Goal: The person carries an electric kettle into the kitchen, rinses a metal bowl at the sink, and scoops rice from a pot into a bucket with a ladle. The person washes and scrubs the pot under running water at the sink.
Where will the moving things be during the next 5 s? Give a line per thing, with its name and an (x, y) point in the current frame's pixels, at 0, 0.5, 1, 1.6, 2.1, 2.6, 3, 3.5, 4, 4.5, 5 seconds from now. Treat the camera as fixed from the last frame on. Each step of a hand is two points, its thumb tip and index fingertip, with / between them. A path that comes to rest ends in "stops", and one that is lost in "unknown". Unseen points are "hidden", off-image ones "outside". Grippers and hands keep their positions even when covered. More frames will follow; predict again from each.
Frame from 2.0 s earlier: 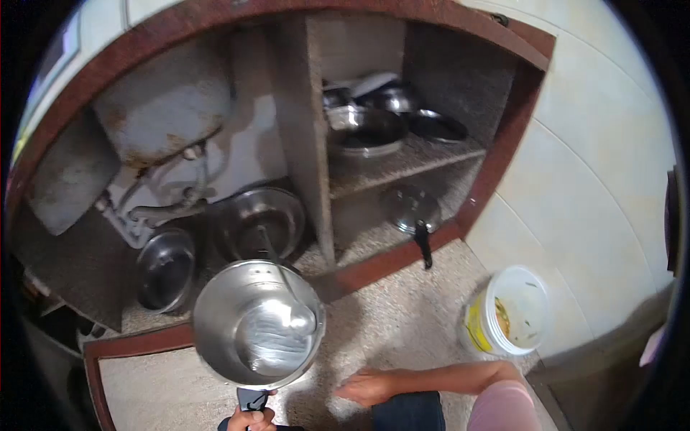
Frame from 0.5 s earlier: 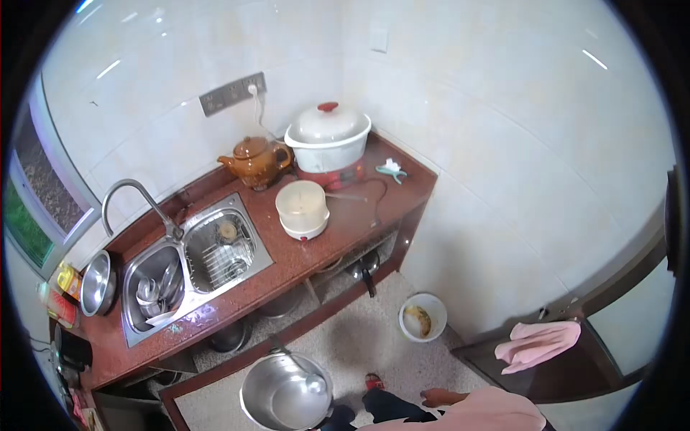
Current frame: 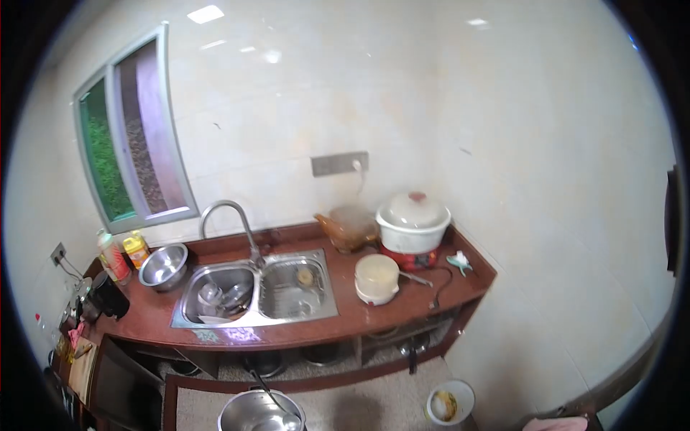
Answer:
steel pressure cooker pot with black handle: hidden (192, 418) (147, 382) (139, 315) (156, 289) (185, 268) (195, 267) (194, 271) stops
metal ladle with black handle: (274, 400) (274, 400) (274, 400) (274, 400) (274, 400) (274, 400) (274, 400) (218, 277) (220, 277) (206, 273) (208, 279)
metal faucet lever: hidden hidden hidden hidden (230, 251) (243, 251) (249, 259) (252, 261) stops

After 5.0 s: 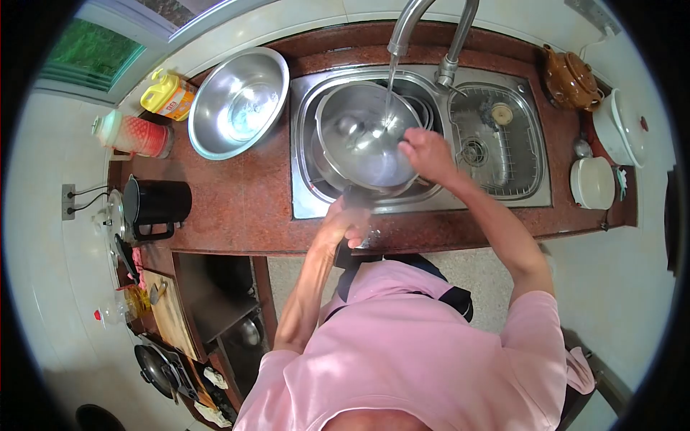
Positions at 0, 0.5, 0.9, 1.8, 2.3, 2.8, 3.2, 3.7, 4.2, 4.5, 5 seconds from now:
steel pressure cooker pot with black handle: (368, 138) (368, 143) (369, 145) (364, 137) (362, 137) (363, 136) (365, 137) (364, 137) (354, 137) stops
metal ladle with black handle: (386, 137) (408, 159) (421, 172) (361, 156) (385, 155) (391, 149) (454, 131) (421, 134) (414, 128) stops
left hand: (367, 214)/(367, 198) (370, 216)/(365, 205) (370, 217)/(366, 205) (357, 208)/(355, 201) (356, 206)/(353, 197) (354, 203)/(351, 196) (348, 201)/(347, 193) (348, 203)/(348, 195) (348, 209)/(344, 196) (344, 206)/(341, 192) (335, 208)/(339, 191)
right hand: (406, 149)/(413, 145) (429, 164)/(436, 160) (447, 173)/(450, 169) (390, 161)/(396, 163) (411, 161)/(419, 158) (411, 162)/(415, 161) (467, 157)/(472, 156) (436, 149)/(431, 144) (378, 162)/(380, 156) (339, 186)/(334, 184) (366, 184)/(369, 182)

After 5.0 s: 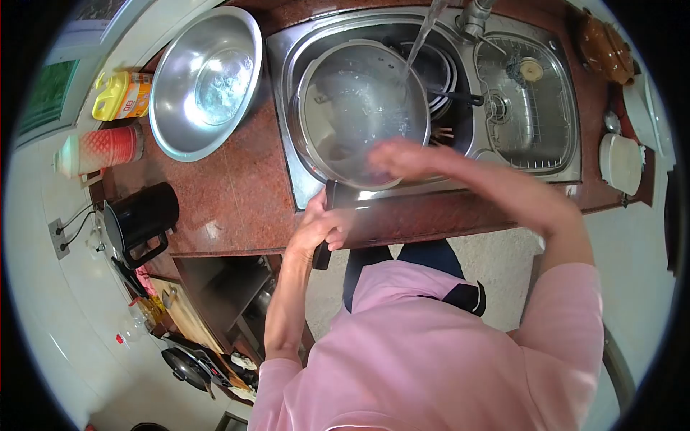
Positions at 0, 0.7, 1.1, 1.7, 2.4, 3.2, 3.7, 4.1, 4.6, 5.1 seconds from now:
steel pressure cooker pot with black handle: (362, 114) (384, 114) (393, 117) (398, 116) stops
left hand: (351, 216)/(352, 188) (362, 207)/(362, 185) (370, 204)/(366, 188) (375, 204)/(370, 188) stops
right hand: (382, 167)/(385, 162) (383, 162)/(383, 161) (390, 154)/(388, 147) (399, 162)/(399, 160) (410, 113)/(409, 100) (406, 116)/(404, 103) (394, 106)/(392, 91) (393, 108)/(392, 96) (383, 99)/(382, 88) (385, 99)/(387, 91)

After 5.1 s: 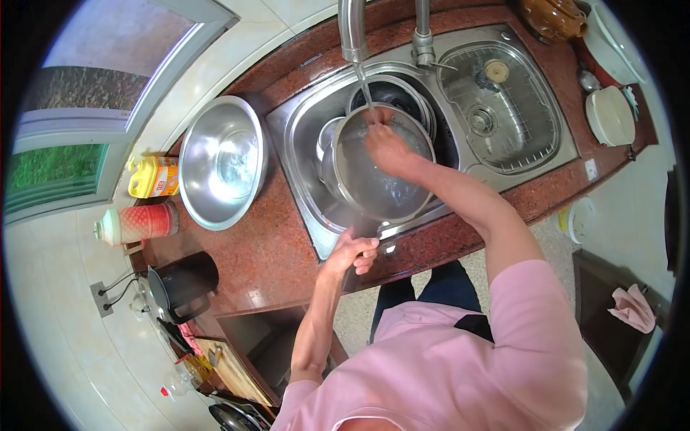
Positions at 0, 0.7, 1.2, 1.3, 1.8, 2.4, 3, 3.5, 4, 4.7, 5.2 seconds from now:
steel pressure cooker pot with black handle: (382, 163) (383, 162) (386, 162) (387, 163) (386, 162) (384, 163) (382, 162) (362, 161) (276, 252) (264, 277) (265, 274)
left hand: (377, 243)/(373, 226) (379, 242)/(371, 224) (381, 243)/(373, 226) (381, 243)/(373, 226) (380, 243)/(375, 225) (380, 241)/(376, 224) (379, 240)/(375, 227) (361, 248)/(371, 229) (317, 331)/(321, 300) (307, 339)/(310, 324) (303, 332)/(306, 324)
right hand: (372, 148)/(373, 141) (355, 129)/(355, 133) (363, 122)/(362, 123) (357, 122)/(355, 123) (366, 128)/(364, 130) (348, 132)/(348, 128) (361, 142)/(359, 143) (412, 109)/(409, 106) (438, 70)/(438, 72) (438, 155)/(439, 149) (436, 157)/(439, 156)

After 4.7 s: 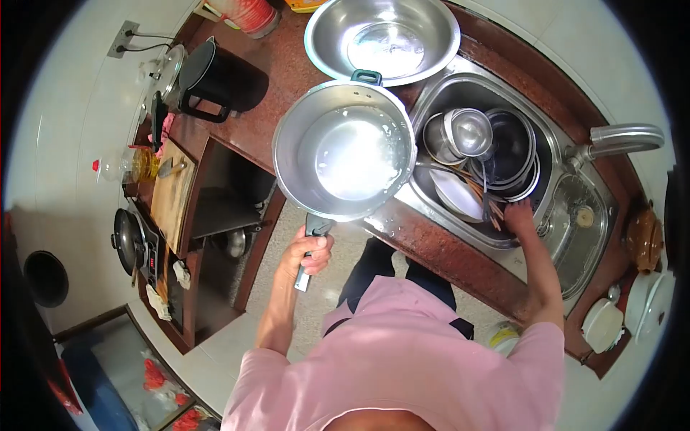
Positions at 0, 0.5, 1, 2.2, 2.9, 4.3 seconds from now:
steel pressure cooker pot with black handle: (344, 150) (341, 147) (343, 149) (342, 152) (323, 157) (324, 149)
tan loofah scrubber: hidden hidden hidden hidden (531, 169) (289, 134)
left hand: (324, 239)/(335, 227) (322, 229)/(323, 223) (323, 231)/(324, 225) (325, 234)/(327, 228) (312, 237)/(313, 231) (301, 219)/(293, 226)
right hand: (509, 212)/(512, 209) (506, 211)/(507, 213) (505, 213)/(504, 211) (507, 207)/(507, 208) (544, 181)/(541, 170) (288, 138)/(291, 134)

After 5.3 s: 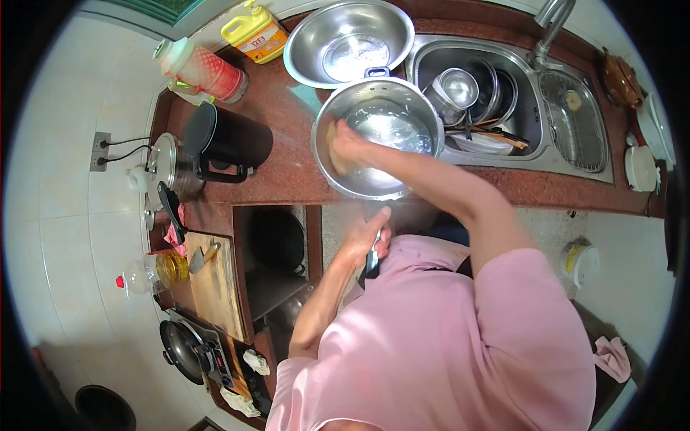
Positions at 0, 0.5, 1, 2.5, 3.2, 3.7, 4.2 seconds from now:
steel pressure cooker pot with black handle: (377, 138) (382, 143) (377, 142) (359, 156) (357, 161) (355, 164) (354, 156)
tan loofah scrubber: (336, 149) (331, 155) (322, 152) (352, 117) (417, 168) (382, 124) (363, 180)
left hand: (388, 210)/(382, 225) (388, 215)/(382, 227) (386, 216)/(381, 229) (379, 225)/(377, 233) (376, 225)/(380, 229) (375, 225)/(379, 228) (375, 219)/(378, 225)
right hand: (335, 139)/(337, 129) (335, 151)/(332, 144) (320, 140)/(324, 130) (351, 97)/(355, 96) (399, 178)/(405, 160) (373, 112)/(372, 113) (367, 184)/(357, 184)

